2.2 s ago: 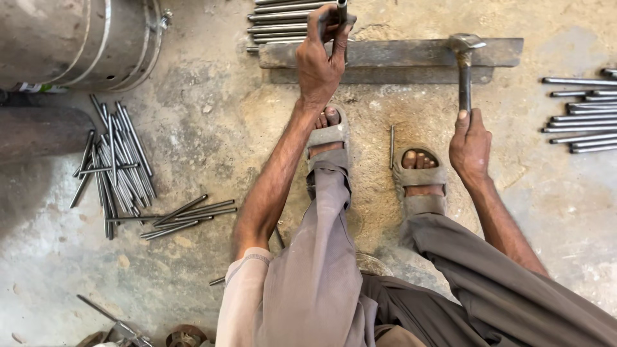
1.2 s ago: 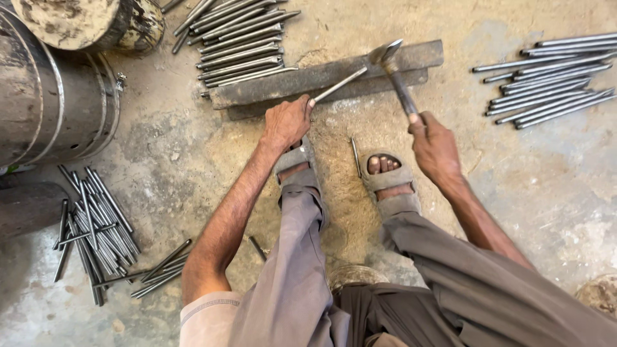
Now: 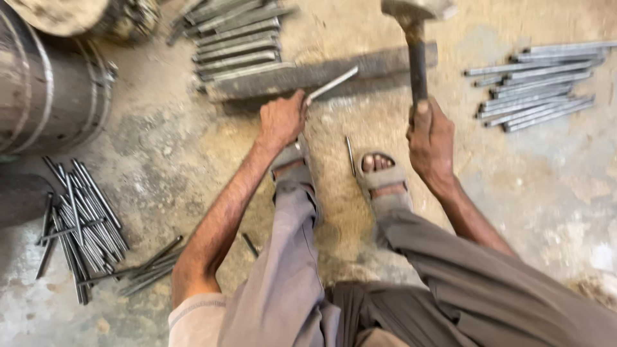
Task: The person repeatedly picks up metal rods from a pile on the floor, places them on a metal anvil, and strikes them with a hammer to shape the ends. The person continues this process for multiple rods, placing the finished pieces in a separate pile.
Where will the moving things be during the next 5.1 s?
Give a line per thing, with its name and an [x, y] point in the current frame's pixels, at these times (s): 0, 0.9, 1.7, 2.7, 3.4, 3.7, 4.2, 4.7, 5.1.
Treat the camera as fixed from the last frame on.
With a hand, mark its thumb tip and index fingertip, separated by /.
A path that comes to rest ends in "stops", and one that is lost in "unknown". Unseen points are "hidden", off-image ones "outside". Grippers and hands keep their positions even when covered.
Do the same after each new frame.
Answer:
hammer: [417, 63] [381, 96] [413, 86] [401, 91] [396, 94] [389, 98] [422, 67] [422, 69] [401, 74]
steel rod: [329, 87] [319, 89] [322, 88] [310, 138] [330, 83] [330, 85] [331, 86] [333, 84] [330, 89]
left hand: [308, 103]/[301, 96] [305, 104]/[289, 111] [301, 106]/[290, 109] [311, 131]/[304, 134] [311, 100]/[303, 86] [313, 99]/[302, 96] [312, 100]/[299, 103] [313, 100]/[303, 102] [313, 100]/[306, 100]
right hand: [423, 110]/[414, 126] [393, 121]/[398, 122] [407, 114]/[405, 102] [406, 116]/[410, 129] [402, 120]/[403, 135] [398, 126]/[400, 140] [434, 108]/[422, 122] [429, 106]/[416, 116] [413, 100]/[413, 109]

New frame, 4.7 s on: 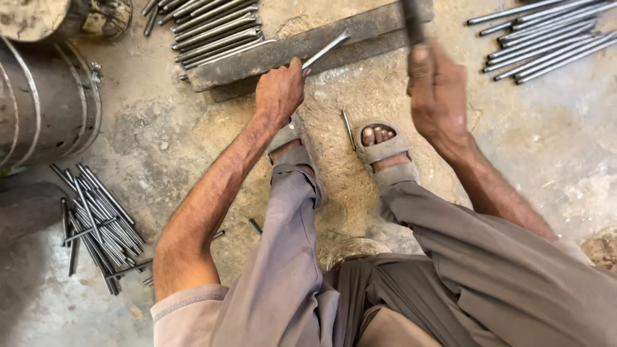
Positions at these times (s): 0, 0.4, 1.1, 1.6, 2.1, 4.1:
hammer: [413, 21] [391, 30] [371, 64] [369, 64] [375, 59] hidden
steel rod: [321, 53] [319, 58] [311, 124] [304, 106] [212, 9] hidden
left hand: [302, 73]/[292, 76] [302, 73]/[294, 74] [308, 123]/[303, 121] [294, 108]/[288, 111] [213, 29]/outside [151, 220]/[128, 236]
right hand: [423, 63]/[411, 76] [406, 58]/[408, 69] [381, 88]/[388, 99] [381, 88]/[386, 99] [386, 86]/[392, 98] unknown

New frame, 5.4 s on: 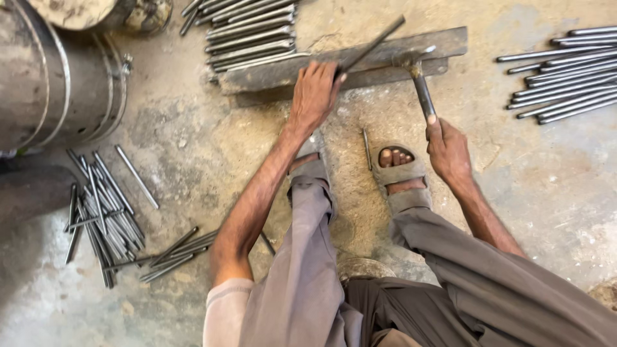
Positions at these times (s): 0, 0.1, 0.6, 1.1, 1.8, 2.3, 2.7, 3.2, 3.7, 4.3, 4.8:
hammer: [422, 91] [434, 98] [426, 84] [491, 41] [397, 81] [411, 86] [405, 68] [409, 72] [391, 65] [401, 76] [399, 85]
steel rod: [370, 47] [371, 72] [338, 76] [339, 76] [338, 76] [339, 77] [342, 76] [339, 76] [336, 80] [330, 115] [324, 135]
left hand: [345, 76]/[337, 67] [346, 92]/[338, 82] [312, 99]/[307, 94] [313, 95]/[309, 92] [317, 93]/[312, 87] [320, 98]/[308, 86] [320, 94]/[309, 93] [322, 92]/[307, 94] [322, 95]/[306, 93] [323, 117]/[316, 114] [327, 136]/[320, 132]
right hand: [433, 118]/[431, 139] [441, 126]/[437, 148] [434, 120]/[429, 138] [475, 95]/[454, 102] [414, 104]/[420, 101] [420, 114]/[421, 127] [422, 98]/[424, 109] [423, 101]/[425, 109] [409, 98]/[411, 111] [409, 102]/[412, 109] [406, 108]/[410, 120]

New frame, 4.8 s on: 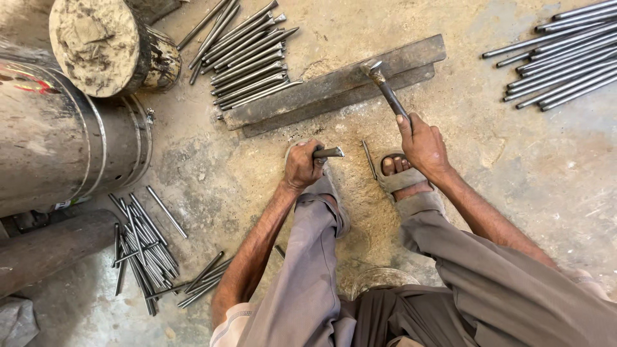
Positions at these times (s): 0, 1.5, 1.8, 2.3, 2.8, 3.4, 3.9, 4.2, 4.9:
hammer: [389, 96] [437, 87] [404, 70] [374, 94] [375, 98] [380, 98] [390, 91] stops
steel rod: [325, 153] [337, 97] [332, 99] [336, 123] [308, 125] [237, 70] hidden hidden hidden
steel rod: [167, 212] [167, 212] [167, 212] [167, 212] [167, 212] [167, 212] [167, 212] [168, 211] [185, 200]
left hand: [327, 154]/[321, 151] [311, 117]/[309, 112] [310, 121]/[308, 114] [318, 131]/[312, 128] [300, 130]/[294, 133] [243, 77]/[225, 57] [187, 208]/[167, 214] [192, 229]/[168, 241] [168, 187]/[158, 182]
right hand: [400, 117]/[407, 127] [417, 112]/[416, 114] [420, 109]/[418, 122] [390, 115]/[401, 125] [387, 119]/[396, 130] [391, 119]/[400, 132] [404, 117]/[416, 130] [412, 118]/[421, 133] [410, 108]/[419, 129]

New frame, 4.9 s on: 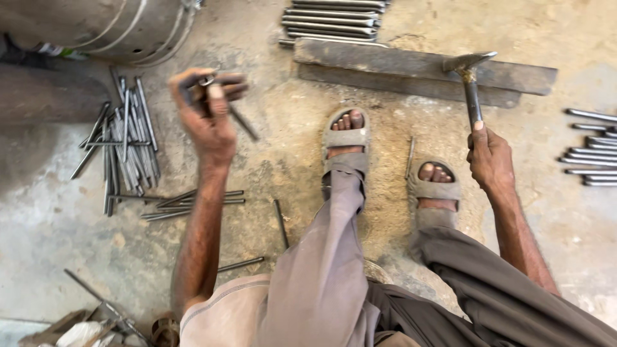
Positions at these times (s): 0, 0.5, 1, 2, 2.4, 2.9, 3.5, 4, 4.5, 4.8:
hammer: [472, 98] [514, 125] [506, 127] [509, 104] [604, 112] [501, 109] [479, 107] outside [572, 107] [498, 92]
steel rod: [231, 110] [411, 44] [424, 84] [416, 78] stops
left hand: [217, 86]/[207, 74] [411, 47]/[411, 31] [393, 99]/[383, 94] [382, 86]/[374, 84] [381, 89]/[371, 89] [382, 90]/[371, 90] [385, 93]/[377, 81] [383, 91]/[372, 87] [382, 93]/[369, 89] [389, 88]/[377, 82]
right hand: [479, 125]/[471, 150] [515, 154]/[496, 176] [507, 156]/[488, 177] [499, 130]/[499, 120] [534, 136]/[519, 134] [487, 135]/[487, 136] [480, 138]/[473, 153] [575, 142]/[571, 127] [531, 142]/[520, 136] [497, 128]/[489, 137]

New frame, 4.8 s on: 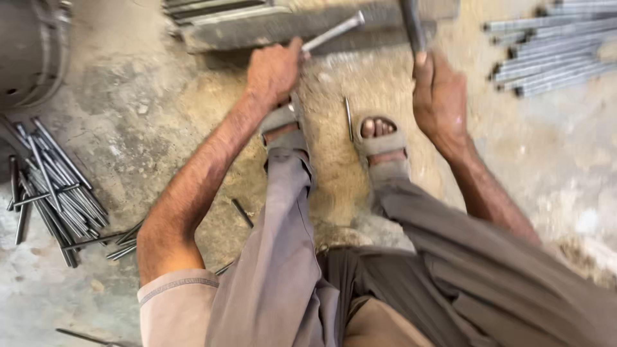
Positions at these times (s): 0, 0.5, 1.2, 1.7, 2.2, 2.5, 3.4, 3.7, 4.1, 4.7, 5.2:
hammer: [412, 24] [391, 41] [384, 52] [395, 45] [420, 11] [392, 41] [371, 40] [373, 40] [375, 38] [384, 32] hidden
steel rod: [331, 34] [330, 37] [309, 98] [321, 36] [323, 34] [318, 37] [290, 104] [270, 30] outside hidden hidden
left hand: [308, 50]/[294, 46] [301, 64]/[291, 63] [302, 93]/[297, 89] [299, 61]/[287, 64] [299, 56]/[285, 55] [296, 56]/[283, 54] [290, 107]/[284, 98] [254, 51]/[241, 54] outside [108, 141]/[91, 141] [101, 182]/[82, 188]
right hand: [419, 64]/[417, 75] [404, 73]/[406, 84] [391, 82]/[393, 94] [404, 78]/[403, 93] [432, 60]/[423, 71] [406, 71]/[409, 83] [380, 68]/[384, 83] [382, 67]/[384, 84] [384, 66]/[388, 81] [391, 61]/[398, 85] [402, 68]/[407, 89]

